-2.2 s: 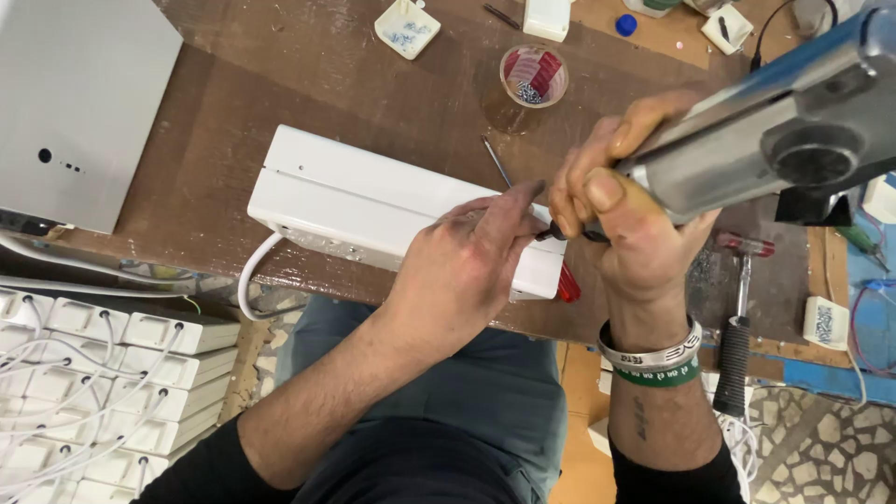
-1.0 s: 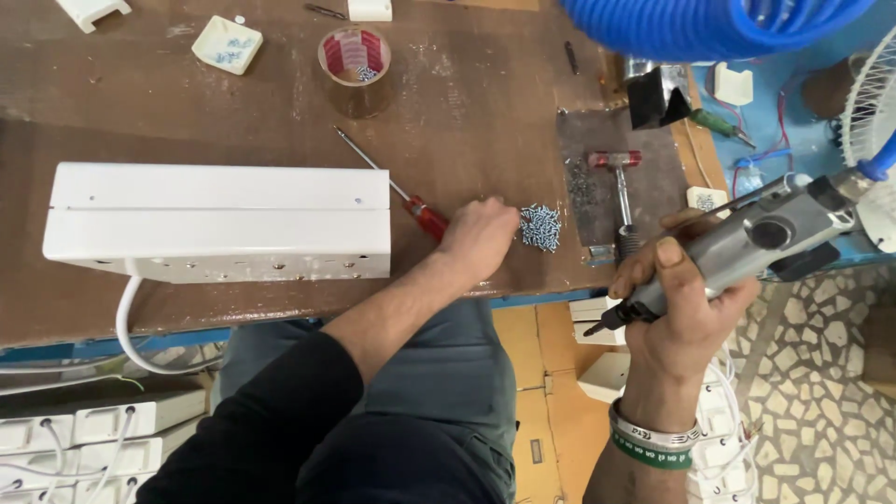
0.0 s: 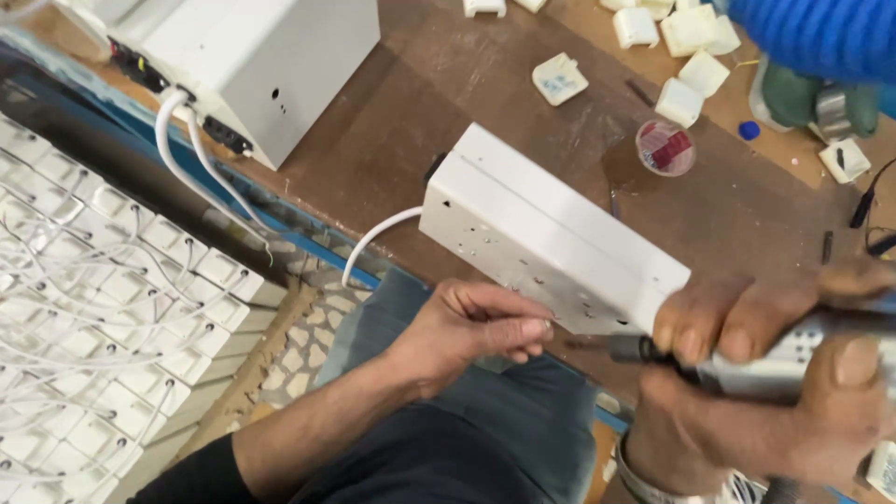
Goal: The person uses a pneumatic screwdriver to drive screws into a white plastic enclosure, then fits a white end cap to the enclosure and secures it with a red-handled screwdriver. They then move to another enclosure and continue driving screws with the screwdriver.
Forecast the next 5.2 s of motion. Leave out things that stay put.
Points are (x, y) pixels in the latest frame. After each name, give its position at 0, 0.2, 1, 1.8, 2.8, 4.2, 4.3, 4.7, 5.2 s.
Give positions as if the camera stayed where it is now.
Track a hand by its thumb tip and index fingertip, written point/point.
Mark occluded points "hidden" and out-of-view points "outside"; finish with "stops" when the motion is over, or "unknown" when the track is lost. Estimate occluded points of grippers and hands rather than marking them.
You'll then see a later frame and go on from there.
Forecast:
silver pneumatic screwdriver with blue coiled hose: (791, 361) (727, 295) (670, 238) (653, 14) (628, 14) (630, 22) (626, 22) outside outside
small silver screw: hidden (517, 302) (502, 270) (478, 140) (477, 146) hidden hidden hidden hidden
left hand: (530, 326)/(543, 315) (493, 304)/(509, 295) (480, 278)/(493, 266) (502, 186)/(465, 87) (514, 167)/(493, 148) (509, 163)/(497, 147) (509, 162)/(496, 148) (513, 149)/(491, 141) (492, 53)/outside
right hand: (832, 341)/(807, 303) (786, 277)/(749, 247) (711, 210)/(692, 169) (602, 3)/outside (563, 14)/(564, 4) (539, 47)/(556, 22) (537, 48)/(551, 28) (544, 21)/(555, 8) (514, 22)/outside

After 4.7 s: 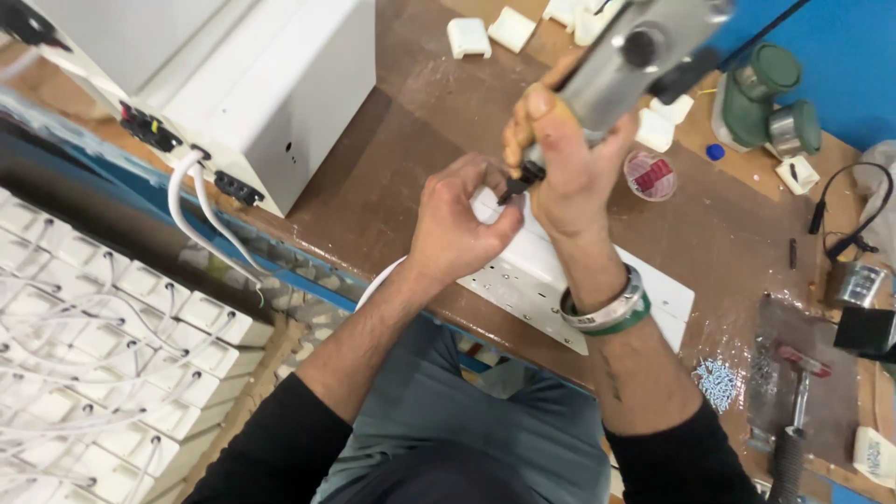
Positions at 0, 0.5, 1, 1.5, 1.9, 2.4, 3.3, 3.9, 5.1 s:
white box enclosure with cable: (546, 277) (569, 283) (569, 283) (569, 283) (551, 281) (539, 284) (574, 327) (489, 371) (568, 308)
silver pneumatic screwdriver with blue coiled hose: (616, 77) (579, 59) (600, 54) (591, 56) (586, 67) (589, 61) (670, 286) (660, 303) (660, 303)
left hand: (514, 199)/(494, 193) (515, 136)/(501, 88) (611, 86)/(588, 43) (619, 80)/(579, 45) (513, 252)/(506, 159) (509, 223)/(496, 176) (468, 248)/(471, 217) (381, 328)/(361, 323) (568, 367)/(560, 255)
right hand: (545, 96)/(552, 83) (521, 99)/(525, 73) (530, 91)/(528, 117) (524, 86)/(525, 124) (519, 96)/(522, 67) (524, 93)/(523, 63) (660, 305)/(704, 285) (606, 400)/(562, 387) (722, 354)/(652, 300)

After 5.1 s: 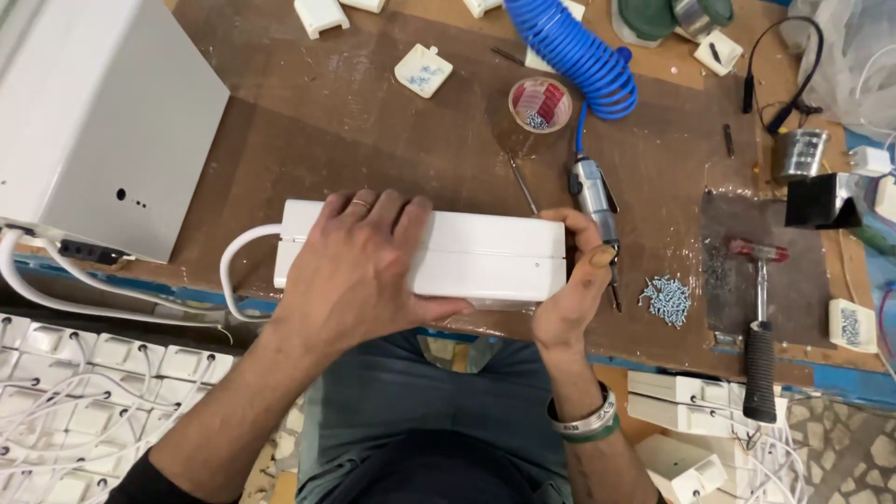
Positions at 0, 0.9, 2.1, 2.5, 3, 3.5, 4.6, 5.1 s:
white box enclosure with cable: (434, 256) (438, 249) (413, 246) stops
silver pneumatic screwdriver with blue coiled hose: (595, 207) (595, 207) (595, 207) (595, 207) (595, 207) (595, 207) (593, 200) (767, 222)
left hand: (459, 314)/(414, 203) (466, 305)/(418, 211) (527, 364)/(516, 307) (558, 425)/(554, 383) (562, 418)/(559, 384) (560, 418)/(556, 387) (513, 382)/(519, 366) (508, 391)/(515, 384)
right hand: (609, 252)/(549, 216) (613, 256)/(619, 241) (666, 296)/(667, 289) (655, 284)/(661, 274) (650, 275)/(672, 270) (647, 278)/(648, 272) (574, 228)/(624, 210) (783, 235)/(726, 193)

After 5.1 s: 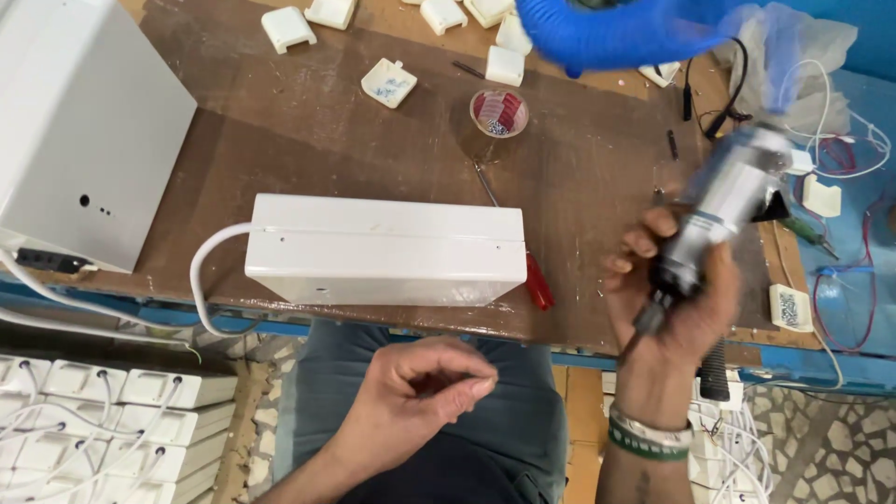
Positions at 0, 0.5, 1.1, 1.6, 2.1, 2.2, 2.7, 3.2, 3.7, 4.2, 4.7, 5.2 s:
white box enclosure with cable: (386, 248) (386, 248) (386, 248) (386, 248) (359, 252) (363, 249) (367, 247) (363, 245) (365, 244) (369, 241) (375, 249) (378, 250)
silver pneumatic screwdriver with blue coiled hose: (714, 217) (745, 302) (717, 316) (713, 327) (720, 217) (714, 202) (680, 185) (631, 187) (618, 189) (623, 169) (788, 251) outside
small silver screw: hidden (501, 342) (508, 332) (519, 344) (511, 271) (509, 263) (500, 250) (488, 247) hidden hidden hidden (499, 252)
left hand: (482, 387)/(488, 380) (483, 348)/(497, 331) (481, 341)/(494, 329) (494, 346)/(509, 354) (513, 317)/(470, 200) (513, 314)/(459, 214) (524, 300)/(458, 224) (518, 300)/(452, 230) (517, 293)/(452, 231) (519, 296)/(456, 234) (523, 293)/(491, 211) (597, 301)/(607, 292)
right hand: (727, 228)/(676, 192) (711, 289)/(694, 269) (684, 305)/(677, 282) (714, 343)/(676, 270) (695, 198)/(678, 155) (667, 196)/(666, 157) (627, 177)/(634, 143) (550, 191)/(573, 160) (521, 206)/(547, 171) (529, 191)/(549, 170) (782, 229)/(780, 173) (802, 361)/(810, 329)

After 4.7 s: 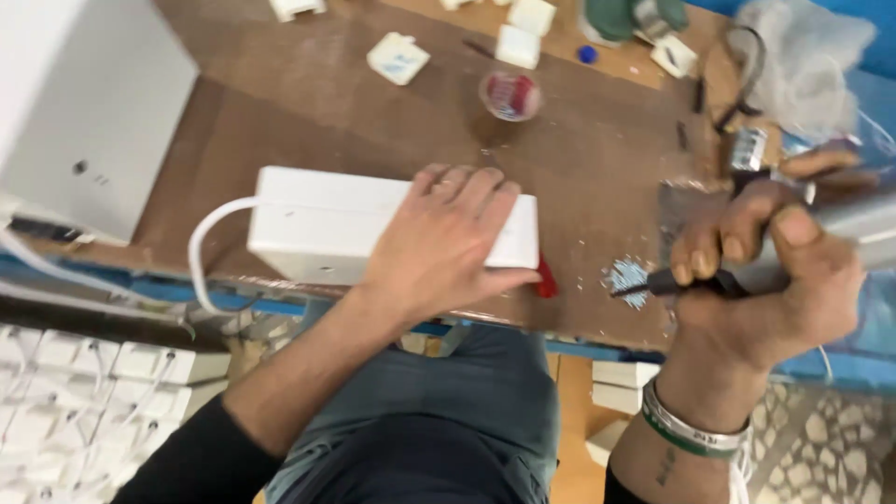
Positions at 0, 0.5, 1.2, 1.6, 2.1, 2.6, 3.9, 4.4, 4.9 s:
white box enclosure with cable: (378, 227) (381, 229) (381, 229) (381, 229) (381, 229) (381, 229) (381, 229) (385, 248) (412, 257)
silver pneumatic screwdriver with blue coiled hose: (812, 245) (887, 370) (857, 355) (749, 334) (588, 287) (535, 260) (465, 236) (361, 147) (342, 153)
small silver screw: hidden hidden hidden hidden (437, 312) (417, 304) (351, 309) (265, 254) (259, 249)
left hand: (529, 278)/(501, 193) (594, 290)/(604, 282) (647, 316)/(647, 303) (486, 341)/(494, 332) (405, 328)/(420, 311) (382, 317)/(398, 303) (333, 331)/(330, 316) (319, 271)/(234, 211) (330, 233)/(263, 198)
right hand: (806, 222)/(805, 166) (801, 356)/(809, 324) (787, 354)/(777, 320) (771, 325)/(758, 273) (600, 280)/(603, 219) (549, 244)/(544, 190) (470, 225)/(463, 165) (338, 130)/(314, 105) (310, 148)/(321, 160)

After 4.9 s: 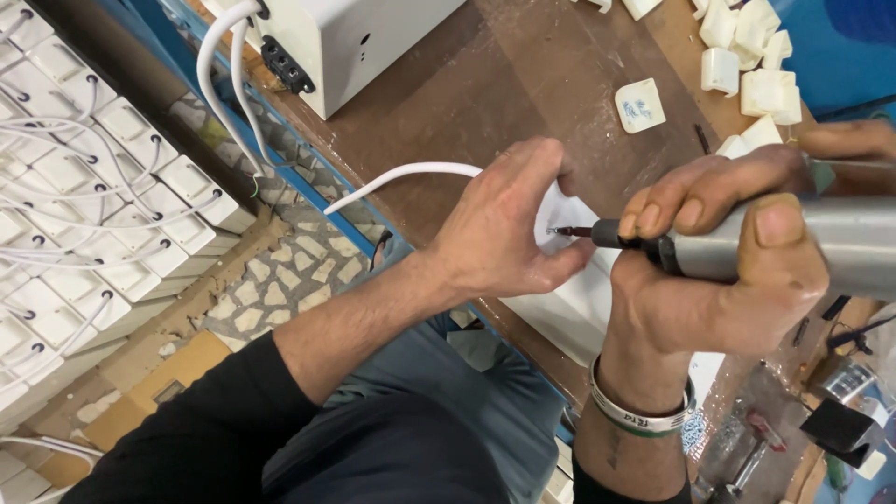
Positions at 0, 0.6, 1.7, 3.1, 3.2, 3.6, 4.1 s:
white box enclosure with cable: (588, 294) (576, 298) (567, 295) (595, 272) (600, 272) (608, 265) (594, 273)
silver pneumatic screwdriver with blue coiled hose: (798, 245) (775, 243) (750, 256) outside (856, 372) (699, 315) (732, 358)
small silver screw: (552, 231) (548, 231) hidden (553, 203) stops
left hand: (581, 244)/(566, 183) (563, 234)/(547, 219) (560, 226)/(545, 217) (560, 166)/(574, 164) (569, 157)/(582, 157) (566, 171)/(565, 149) (563, 197)/(556, 169)
right hand: (795, 229)/(716, 215) (723, 249)/(793, 134) (698, 232)/(767, 156) outside (816, 365)/(822, 373) (679, 325)/(722, 323) (707, 379)/(709, 345)

